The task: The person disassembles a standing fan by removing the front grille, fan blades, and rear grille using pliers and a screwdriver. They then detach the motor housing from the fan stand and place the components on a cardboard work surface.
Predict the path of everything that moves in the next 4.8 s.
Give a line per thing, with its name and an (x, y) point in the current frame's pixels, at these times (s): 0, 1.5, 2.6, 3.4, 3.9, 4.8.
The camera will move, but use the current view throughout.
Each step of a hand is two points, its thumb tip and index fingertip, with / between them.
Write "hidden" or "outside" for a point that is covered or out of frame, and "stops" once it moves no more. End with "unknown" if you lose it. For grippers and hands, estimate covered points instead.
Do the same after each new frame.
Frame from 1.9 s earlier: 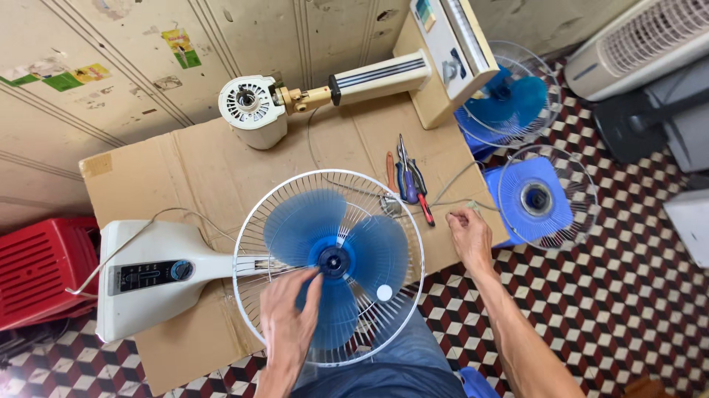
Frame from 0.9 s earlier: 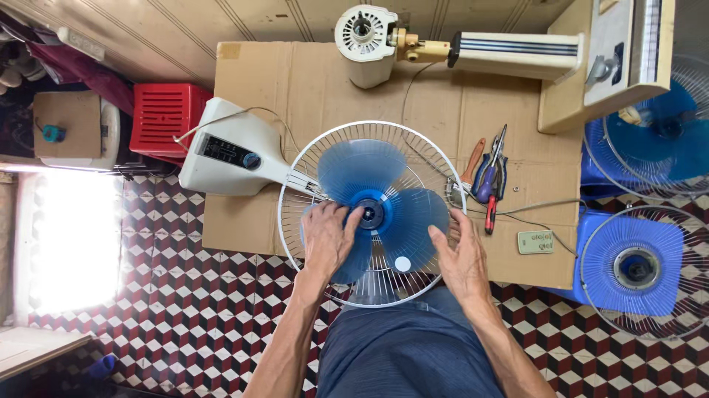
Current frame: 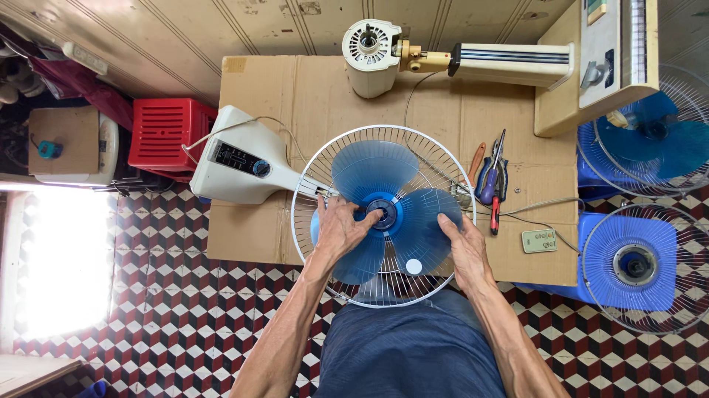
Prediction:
blue three-blade fan propeller with white round sticker: (380, 214) outside (692, 245) (645, 253) stops
purple-handled screwdriver: (491, 179) (491, 179) (491, 179) (491, 179) (491, 179) (540, 161)
left hand: (382, 217)/(358, 210) (596, 321)/(590, 291) (631, 293)/(629, 279) (403, 237)/(396, 225) (404, 227)/(378, 192) (398, 231)/(374, 192)
right hand: (440, 220)/(438, 210) outside (648, 285)/(639, 277) (521, 205)/(507, 205) (559, 221)/(549, 224) (542, 153)/(538, 154)

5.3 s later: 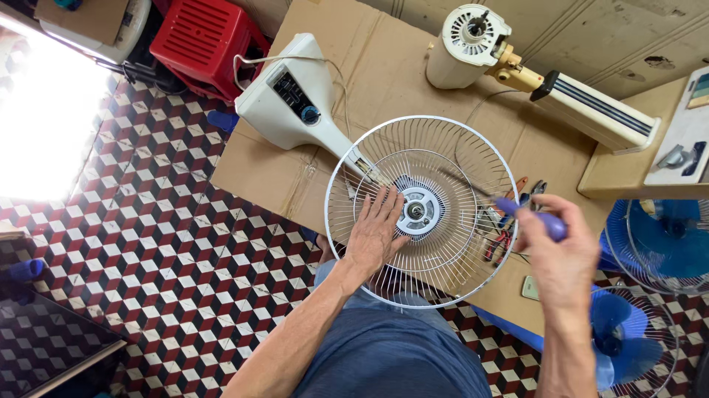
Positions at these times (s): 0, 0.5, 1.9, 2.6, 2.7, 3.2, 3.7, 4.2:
purple-handled screwdriver: (515, 209) (451, 214) (438, 210) (408, 204) (409, 206) (419, 201) (424, 204) (409, 199)
left hand: (408, 239)/(400, 194) (406, 241)/(400, 197) (408, 238)/(404, 196) (406, 206)/(409, 194) (404, 205)/(409, 197) (408, 203)/(407, 196) (401, 212)/(410, 201) (396, 209)/(405, 201)
right hand: (522, 213)/(533, 202) (459, 218)/(469, 209) (437, 217)/(446, 211) (405, 212)/(415, 199) (426, 216)/(420, 209) (409, 206)/(436, 199) (413, 208)/(432, 189) (393, 216)/(394, 201)

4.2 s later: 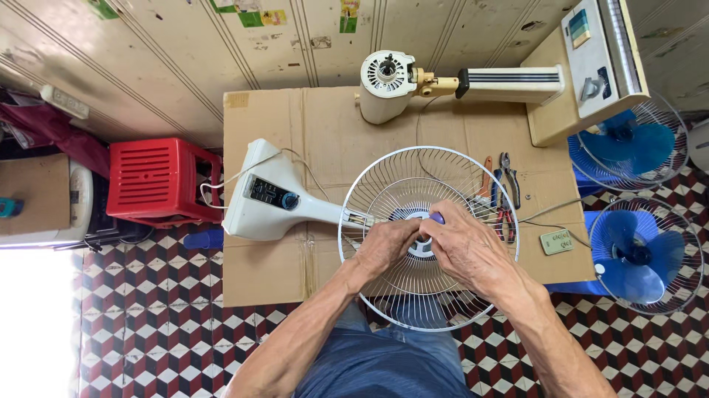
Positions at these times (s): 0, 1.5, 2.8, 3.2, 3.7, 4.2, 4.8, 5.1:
purple-handled screwdriver: (435, 219) (430, 218) (427, 220) (429, 219) (422, 221) (426, 222) (417, 219) (425, 221)
left hand: (420, 233)/(424, 224) (415, 230)/(414, 224) (410, 232)/(414, 229) (413, 233)/(409, 220) (412, 232)/(406, 222) (411, 238)/(409, 221) stops
right hand: (431, 239)/(425, 227) (415, 219)/(435, 213) (418, 241)/(404, 216) (423, 241)/(414, 221) (414, 225)/(430, 219) (417, 219)/(436, 211) (424, 237)/(411, 214) (426, 221)/(430, 202)

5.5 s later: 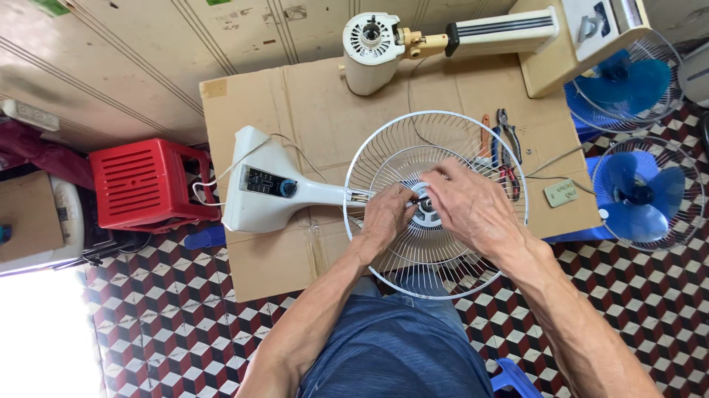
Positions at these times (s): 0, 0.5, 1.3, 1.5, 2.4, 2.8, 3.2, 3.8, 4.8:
purple-handled screwdriver: (427, 197) (439, 194) (441, 193) (441, 194) (495, 216) (500, 217) (464, 219) (455, 207) (455, 219)
left hand: (415, 211)/(414, 197) (416, 212)/(414, 197) (416, 211)/(416, 197) (416, 211)/(416, 196) (423, 216)/(424, 203) (438, 220)/(437, 207) (439, 220)/(439, 211) (429, 216)/(429, 207) (424, 223)/(419, 218)
right hand: (428, 194)/(425, 178) (444, 197)/(441, 173) (443, 197)/(445, 169) (438, 185)/(445, 171) (503, 214)/(511, 210) (507, 206)/(522, 209) (459, 235)/(459, 221) (453, 206)/(465, 206) (439, 197)/(456, 229)

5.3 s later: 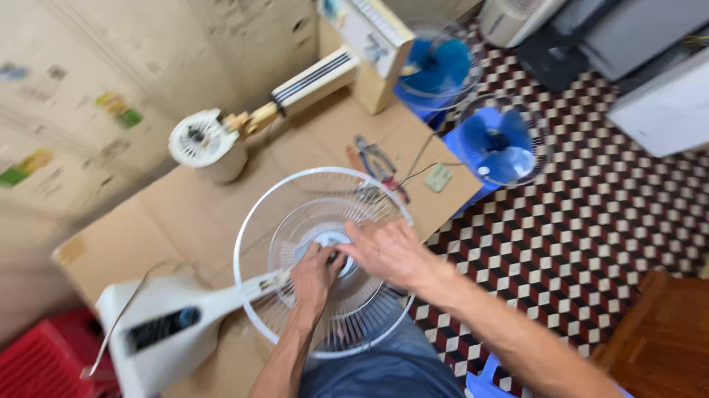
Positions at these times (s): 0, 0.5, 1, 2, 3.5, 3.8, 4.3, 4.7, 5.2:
purple-handled screwdriver: (357, 245) (360, 246) (359, 245) (351, 248) hidden hidden (331, 248) (333, 251) (337, 246)
left hand: (346, 254)/(341, 249) (348, 255)/(343, 248) (349, 256)/(345, 247) (342, 264)/(332, 247) (303, 227)/(313, 210) (334, 262)/(337, 247) (344, 255)/(340, 235) (350, 254)/(338, 240) (343, 256)/(346, 245)
right hand: (348, 251)/(352, 227) (352, 250)/(372, 238) (357, 241)/(371, 232) (352, 249)/(343, 229) (344, 260)/(323, 248) (334, 260)/(319, 247) (333, 254)/(335, 243) (322, 256)/(336, 238) (342, 268)/(318, 255)

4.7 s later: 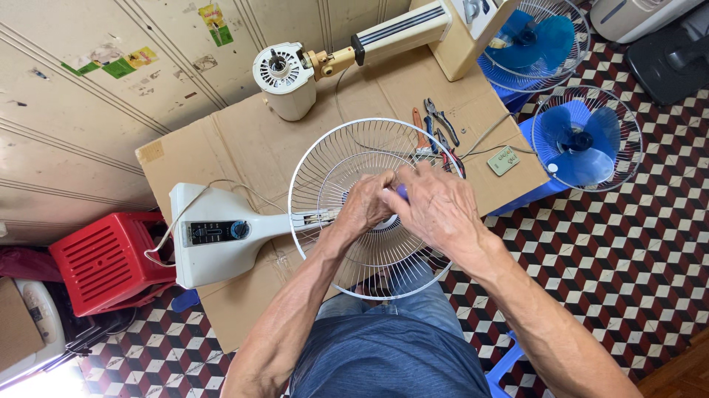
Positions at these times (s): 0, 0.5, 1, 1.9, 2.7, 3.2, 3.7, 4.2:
purple-handled screwdriver: (399, 192) (408, 186) (408, 182) (412, 167) (403, 165) (397, 168) (468, 90) outside
left hand: (407, 206)/(400, 190) (399, 207)/(405, 197) (397, 205)/(398, 194) (405, 205)/(391, 178) (396, 203)/(391, 190) (389, 204)/(382, 189) (395, 199)/(382, 186) (439, 117)/(434, 111)
right hand: (388, 194)/(405, 181) (406, 208)/(386, 191) (406, 204)/(389, 190) (425, 183)/(404, 179) (424, 176)/(409, 169) (415, 170)/(403, 166) (434, 164)/(419, 164) outside

